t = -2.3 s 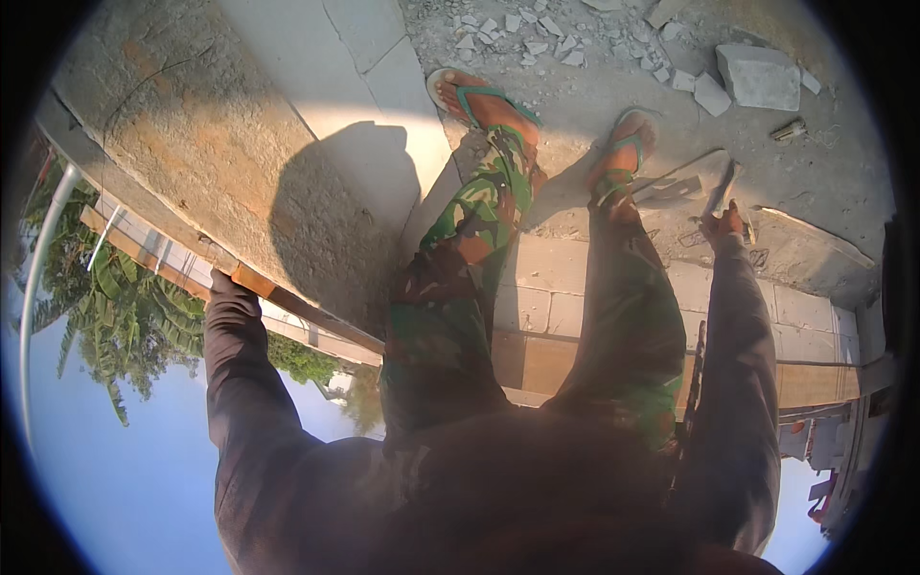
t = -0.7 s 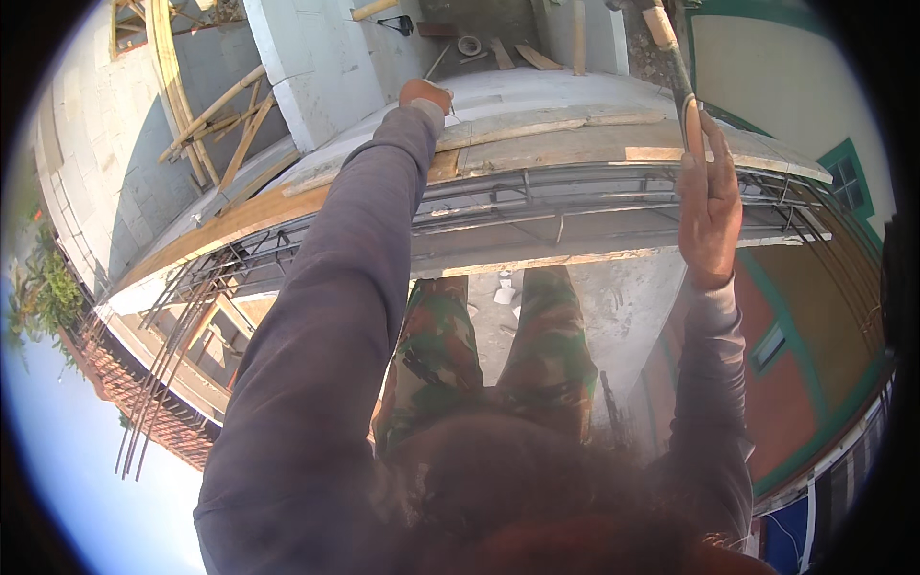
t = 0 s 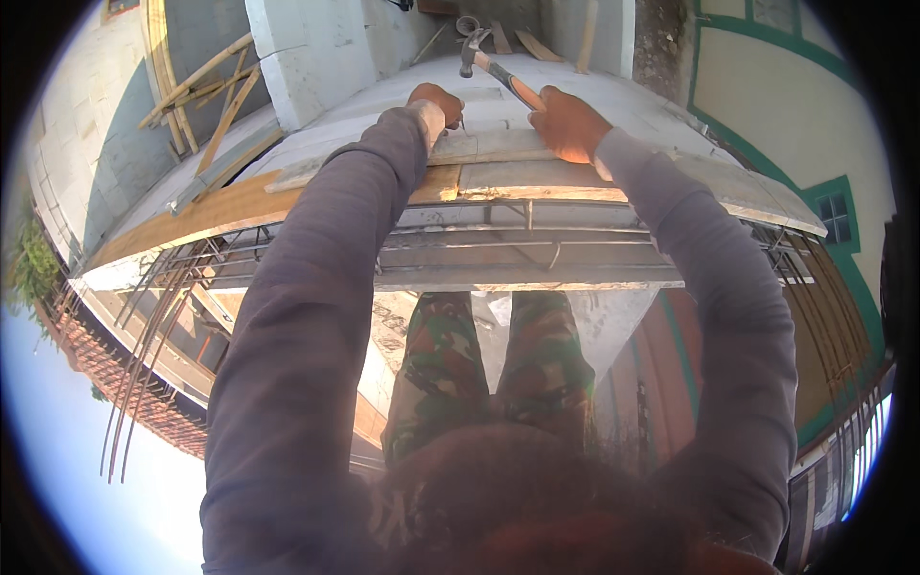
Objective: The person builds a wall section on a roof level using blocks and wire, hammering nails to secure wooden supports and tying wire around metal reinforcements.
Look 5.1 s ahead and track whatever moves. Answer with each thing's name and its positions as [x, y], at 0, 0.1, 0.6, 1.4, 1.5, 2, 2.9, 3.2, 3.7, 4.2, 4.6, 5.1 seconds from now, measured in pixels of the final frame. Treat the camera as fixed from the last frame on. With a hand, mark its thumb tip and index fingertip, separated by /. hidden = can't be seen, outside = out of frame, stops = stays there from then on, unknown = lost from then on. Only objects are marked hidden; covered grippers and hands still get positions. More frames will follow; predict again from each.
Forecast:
claw hammer: [506, 79] [505, 79] [511, 73] [502, 84] [503, 65] [501, 89] [508, 48] [498, 57] [497, 68] [502, 85] [501, 95] [524, 151]
left hand: [465, 106]/[463, 115] [467, 106]/[467, 114] [466, 119]/[466, 121] [473, 106]/[474, 116] [472, 107]/[473, 118] [467, 112]/[465, 123] [470, 123]/[455, 134] [466, 129]/[453, 135] [467, 127]/[452, 134] [463, 129]/[446, 130] [459, 134]/[445, 131] [475, 133]/[459, 131]
right hand: [535, 116]/[548, 118] [537, 124]/[551, 121] [546, 123]/[560, 124] [536, 108]/[537, 92] [538, 99]/[538, 77] [538, 109]/[533, 84] [540, 96]/[541, 77] [534, 95]/[538, 81] [530, 101]/[537, 100] [538, 109]/[542, 110] [541, 111]/[551, 109] [512, 245]/[520, 224]

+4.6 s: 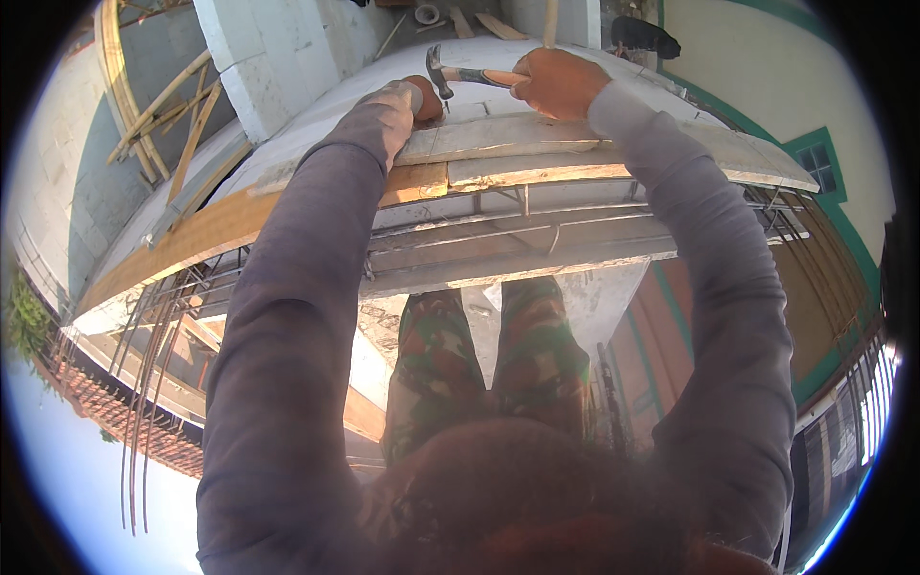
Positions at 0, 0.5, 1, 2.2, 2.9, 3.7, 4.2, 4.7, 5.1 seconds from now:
claw hammer: [476, 76] [517, 130] [507, 177] [530, 155] [530, 204] [528, 242] [575, 325] [558, 255] [537, 205]
steel nail: hidden hidden hidden [444, 128] hidden hidden [517, 313] hidden hidden
thin tie wire: hidden hidden hidden hidden hidden hidden [511, 313] [494, 262] [492, 226]
left hand: [434, 123]/[418, 122] [450, 120]/[433, 120] [449, 99]/[428, 100] [433, 152]/[417, 127] [465, 237]/[473, 233] [477, 274]/[483, 267] [512, 317]/[520, 308] [501, 269]/[507, 260] [486, 233]/[501, 232]
right hand: [521, 89]/[530, 85] [513, 235]/[518, 211] [476, 285]/[479, 275] [483, 274]/[477, 262] [474, 305]/[472, 295] [492, 326]/[489, 323] [521, 361]/[516, 353] [509, 294]/[507, 287] [494, 252]/[494, 247]

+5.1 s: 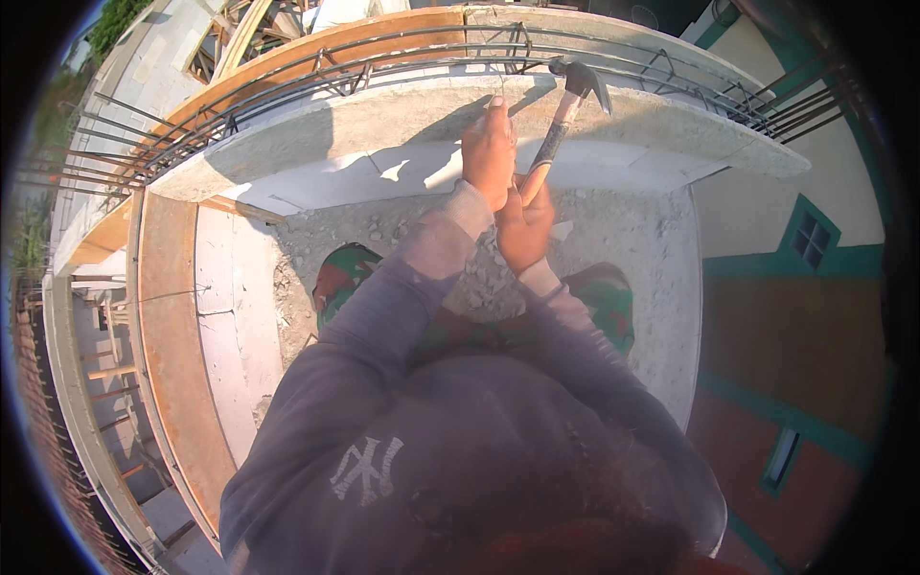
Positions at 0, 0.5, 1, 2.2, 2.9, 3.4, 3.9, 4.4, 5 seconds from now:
claw hammer: [553, 138] [569, 142] [548, 243] [497, 277] stops
steel nail: hidden hidden hidden hidden hidden hidden [461, 170] [469, 172] [494, 169]
thin tie wire: [505, 95] [499, 90] [500, 94] [526, 133] [528, 132] [518, 135] [497, 125] [495, 124] [493, 116]
left hand: [498, 107]/[516, 132] [499, 104]/[501, 126] [505, 105]/[501, 127] [348, 262]/[365, 255] [319, 397]/[318, 402] [293, 311]/[285, 307] [471, 175]/[465, 163] [491, 177]/[485, 173] [490, 172]/[491, 169]
right hand: [510, 181]/[510, 177] [540, 192]/[540, 191] [534, 246]/[528, 258] [509, 163]/[507, 175] [509, 171]/[506, 186] [504, 180]/[496, 192] [494, 182]/[487, 186] [499, 178]/[492, 181] [498, 182]/[496, 186]

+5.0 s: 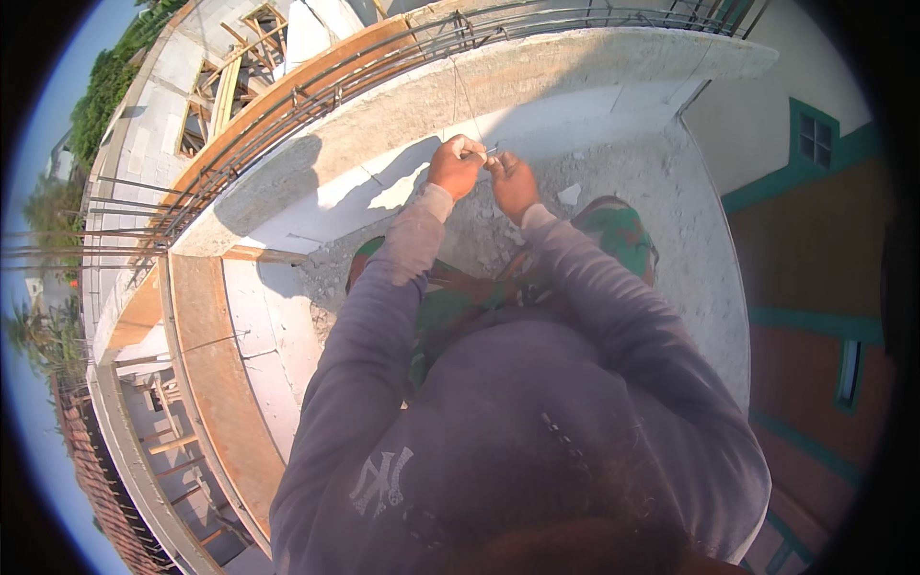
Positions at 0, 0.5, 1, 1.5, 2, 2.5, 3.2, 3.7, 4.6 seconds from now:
right hand: [491, 161]/[492, 167] [493, 139]/[496, 141] [496, 145]/[503, 148] [476, 137]/[475, 147] [478, 150]/[471, 145] [484, 153]/[487, 141] [500, 154]/[494, 157] [489, 156]/[490, 159] [482, 150]/[480, 151]

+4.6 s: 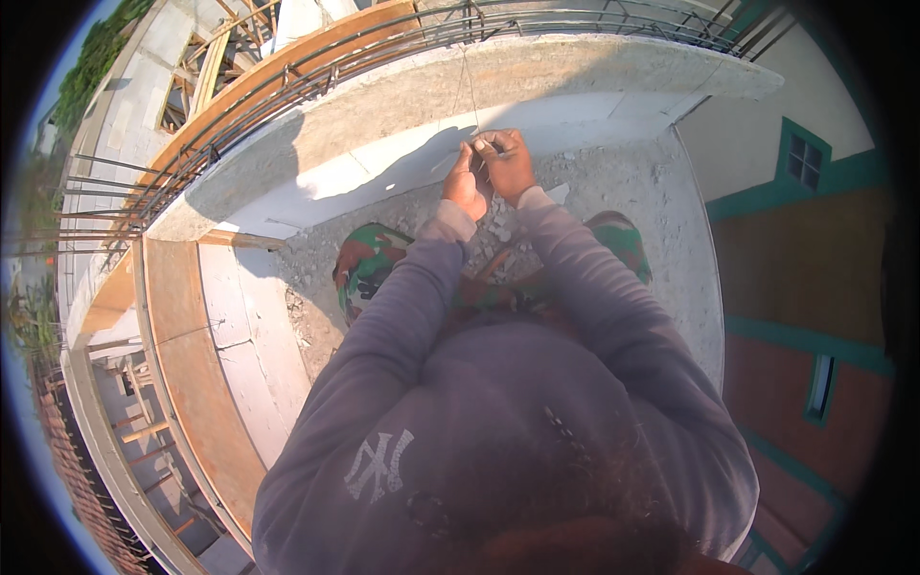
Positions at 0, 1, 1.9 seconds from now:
steel nail: [476, 148] [469, 128] [470, 126]
left hand: [460, 143]/[484, 138] [470, 130]/[485, 134] [477, 128]/[483, 140]
right hand: [478, 144]/[475, 144] [478, 158]/[479, 136] [497, 252]/[510, 257]

